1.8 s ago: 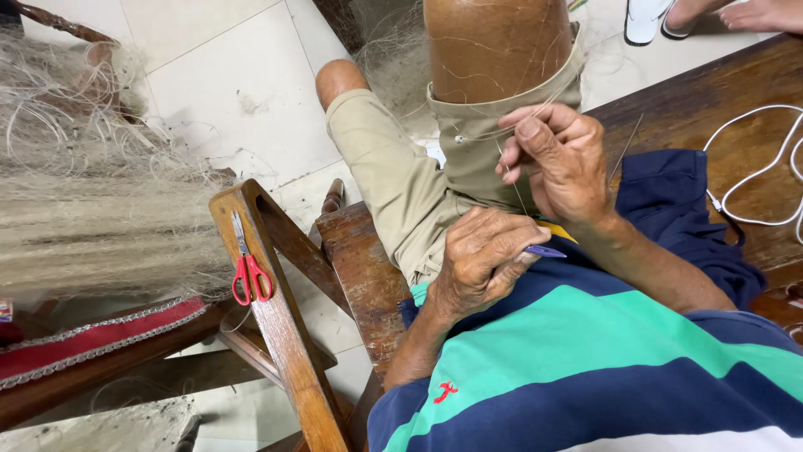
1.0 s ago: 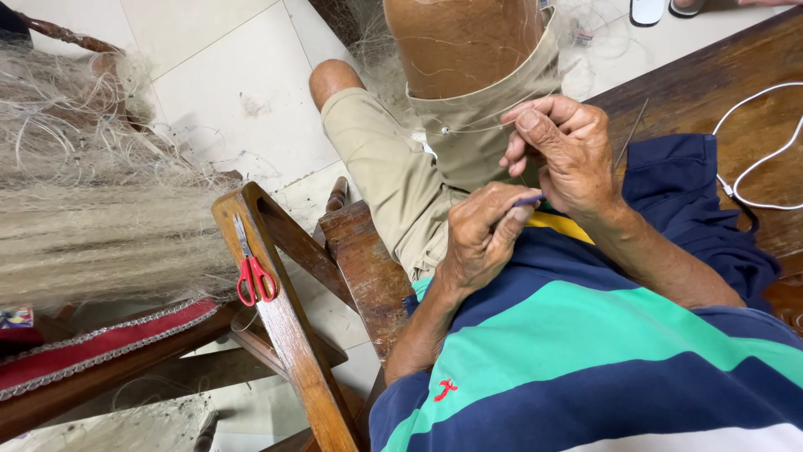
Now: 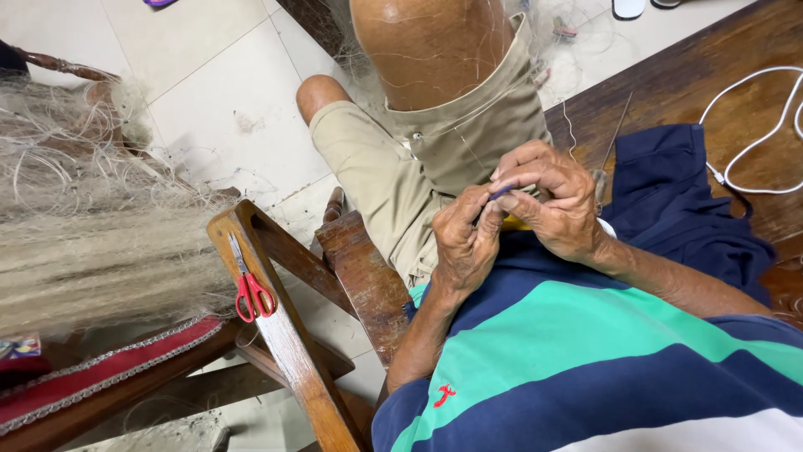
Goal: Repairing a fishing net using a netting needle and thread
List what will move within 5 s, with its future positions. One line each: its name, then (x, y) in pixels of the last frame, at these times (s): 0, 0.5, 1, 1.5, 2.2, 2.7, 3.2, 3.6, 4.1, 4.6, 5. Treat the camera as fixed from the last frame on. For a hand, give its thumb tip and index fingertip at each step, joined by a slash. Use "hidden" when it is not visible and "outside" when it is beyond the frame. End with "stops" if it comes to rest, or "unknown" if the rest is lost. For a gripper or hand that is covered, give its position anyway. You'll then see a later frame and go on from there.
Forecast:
blue netting needle: (501, 193) (506, 186) (514, 197) (514, 168) (507, 144) (503, 133) (499, 134) (499, 130) (498, 126) (498, 124) (498, 118)
clear fishing net section with weighted edge line: (464, 121) (464, 121) (464, 121) (462, 125) (463, 124) (472, 115) (471, 107) (464, 104) (464, 99) stops
left hand: (494, 199)/(504, 188) (442, 223)/(455, 201) (465, 135)/(481, 101) (467, 142)/(477, 120) (462, 135)/(465, 124) (476, 118)/(471, 119) (481, 102)/(465, 70) (476, 107)/(461, 96) (477, 108)/(460, 85) (470, 105)/(461, 78) (470, 107)/(456, 82)
right hand: (498, 195)/(495, 184) (511, 162)/(503, 170) (501, 169)/(497, 173) (497, 142)/(495, 142) (493, 120)/(498, 124) (491, 113)/(497, 119) (486, 115)/(493, 119) (487, 114)/(494, 117) (485, 112)/(495, 114) (481, 109)/(499, 112) (482, 106)/(498, 108)

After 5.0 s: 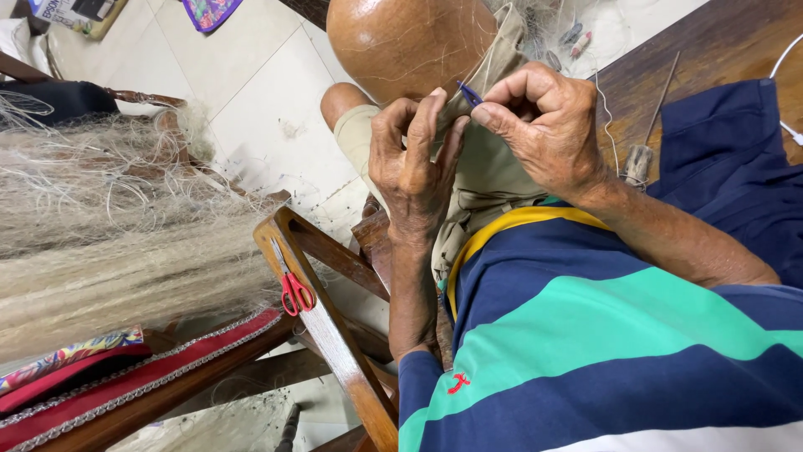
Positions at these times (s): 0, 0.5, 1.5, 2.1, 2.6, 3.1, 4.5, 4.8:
blue netting needle: (493, 117) (488, 114) (492, 115) (488, 102) (483, 94) (483, 100) (469, 120) (467, 120)
clear fishing net section with weighted edge line: (452, 100) (452, 100) (451, 101) (451, 99) (451, 100) (450, 104) (442, 115) (444, 115)
left hand: (458, 112)/(435, 93) (455, 112)/(436, 94) (457, 112)/(434, 92) (457, 115)/(434, 94) (445, 108)/(431, 100) (434, 93)/(431, 103) (412, 109)/(423, 109) (417, 113)/(426, 103)
right hand: (475, 107)/(492, 107) (469, 102)/(492, 104) (471, 111)/(489, 96) (472, 96)/(487, 89) (465, 85)/(477, 85) (459, 94)/(472, 87) (466, 128)/(474, 110) (466, 124)/(472, 108)

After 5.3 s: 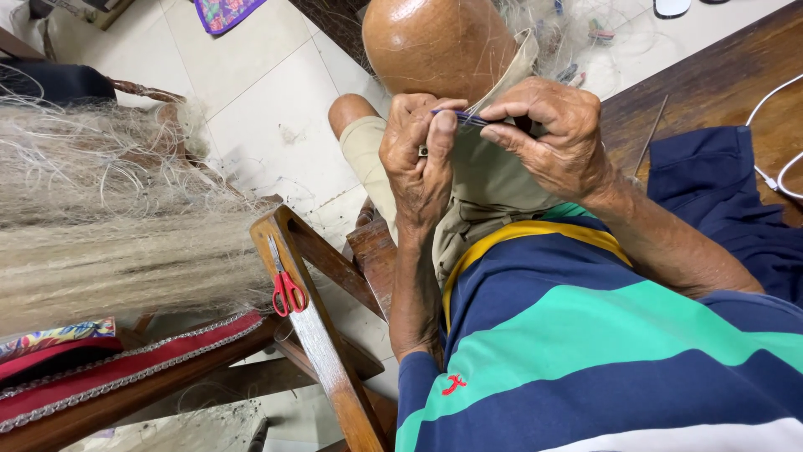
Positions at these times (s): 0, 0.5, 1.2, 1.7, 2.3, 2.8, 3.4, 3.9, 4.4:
blue netting needle: (478, 121) (469, 120) (448, 136) (420, 146) (402, 197) (463, 218) (477, 215) (528, 184) (537, 204)
clear fishing net section with weighted edge line: (469, 117) (471, 119) (456, 131) (474, 111) (459, 124) (471, 130) (437, 138) (437, 138) (463, 141)
left hand: (444, 115)/(462, 103) (458, 118)/(462, 108) (428, 130)/(438, 110) (404, 172)/(404, 142) (357, 204)/(386, 188) (470, 221)/(490, 201) (483, 216)/(494, 192) (498, 209)/(480, 170) (442, 158)/(467, 131)
right hand: (480, 126)/(485, 115) (483, 131)/(491, 112) (490, 146)/(477, 122) (489, 92)/(486, 96) (494, 99)/(486, 102) (519, 103)/(508, 107) (534, 166)/(527, 145) (514, 188)/(514, 177) (515, 202)/(509, 191)

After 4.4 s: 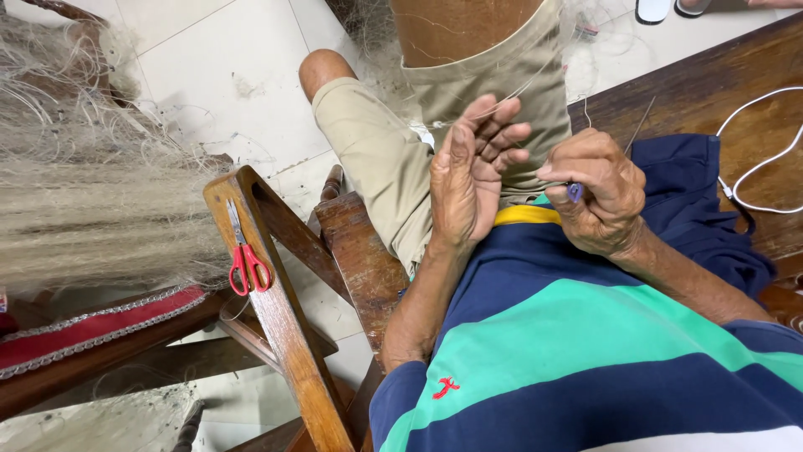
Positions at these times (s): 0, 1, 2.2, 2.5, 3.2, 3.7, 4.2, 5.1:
blue netting needle: (573, 192) (601, 153) (589, 148) (598, 131) (557, 162) (559, 188) (580, 132) (595, 120)
clear fishing net section with weighted edge line: (487, 113) (466, 131) (488, 144) (465, 147) (440, 136) (450, 142) (444, 140) (438, 142)
left hand: (461, 130)/(491, 102) (439, 131)/(459, 111) (445, 137)/(454, 125) (438, 147)/(449, 131) (414, 142)/(428, 127) (426, 145)/(438, 124) (418, 147)/(435, 126) (388, 147)/(419, 132)
right hand: (551, 188)/(539, 175) (580, 156)/(569, 152) (576, 141)/(556, 139) (570, 142)/(557, 139) (534, 165)/(529, 163) (536, 192)/(528, 187) (566, 139)/(559, 143) (586, 126)/(575, 129)

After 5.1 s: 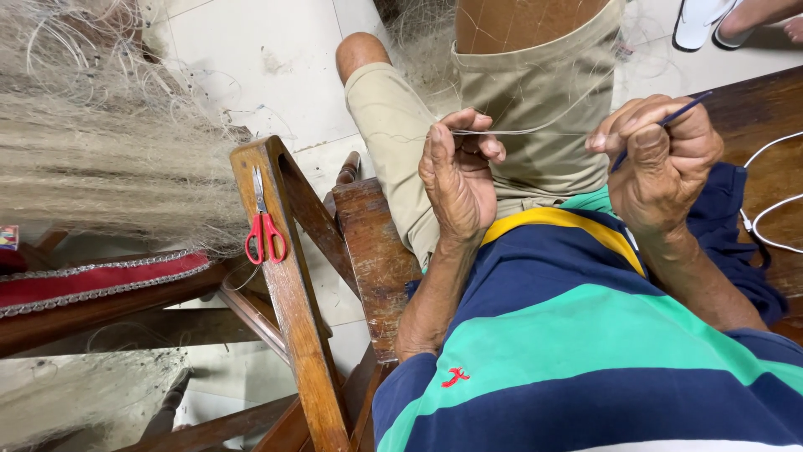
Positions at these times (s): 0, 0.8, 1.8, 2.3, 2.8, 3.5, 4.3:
blue netting needle: (655, 127) (630, 135) (641, 125) (603, 106) (615, 93) (599, 131) (554, 100)
left hand: (435, 130)/(469, 119) (439, 127)/(455, 126) (471, 125)/(472, 116) (452, 128)/(455, 112) (441, 127)/(462, 116) (446, 122)/(458, 113) (448, 127)/(466, 120)
right hand: (647, 131)/(631, 134) (613, 143)/(594, 126) (632, 132)/(630, 115) (604, 100)/(590, 87) (624, 84)/(605, 74) (622, 131)/(601, 121) (581, 56)/(582, 92)

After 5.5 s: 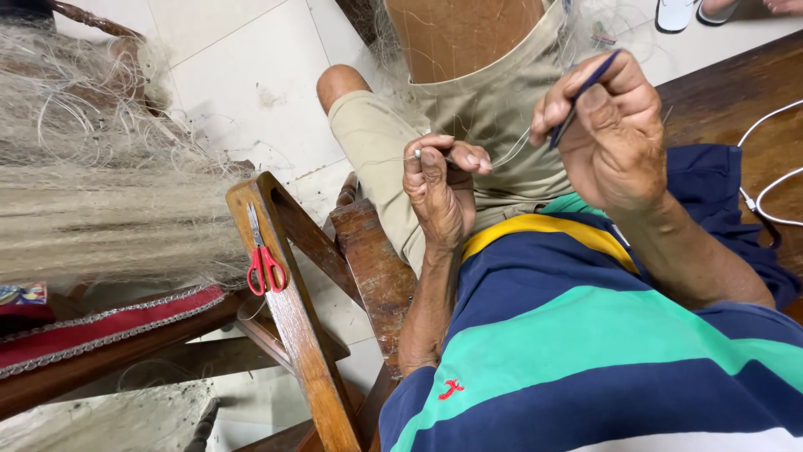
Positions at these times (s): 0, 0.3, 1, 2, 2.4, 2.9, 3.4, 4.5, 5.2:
blue netting needle: (577, 97) (517, 126) (516, 130) (488, 149) (486, 160) (551, 170) (532, 178) (505, 203) (496, 207)
clear fishing net section with weighted edge line: (464, 166) (462, 166) (465, 165) (461, 164) (463, 155) (475, 157) (479, 160) (489, 158) (488, 159)
left hand: (428, 153)/(447, 145) (429, 155)/(447, 145) (431, 154)/(449, 144) (432, 148)/(451, 142) (437, 141)/(457, 136) (445, 141)/(463, 138) (443, 148)/(463, 137) (498, 159)/(476, 133) (501, 161)/(476, 127)
right hand: (590, 95)/(574, 89) (515, 127)/(522, 117) (517, 125)/(523, 123) (494, 144)/(490, 132) (476, 163)/(465, 151) (555, 181)/(551, 171) (550, 155)/(525, 169) (498, 203)/(487, 197) (493, 204)/(483, 196)

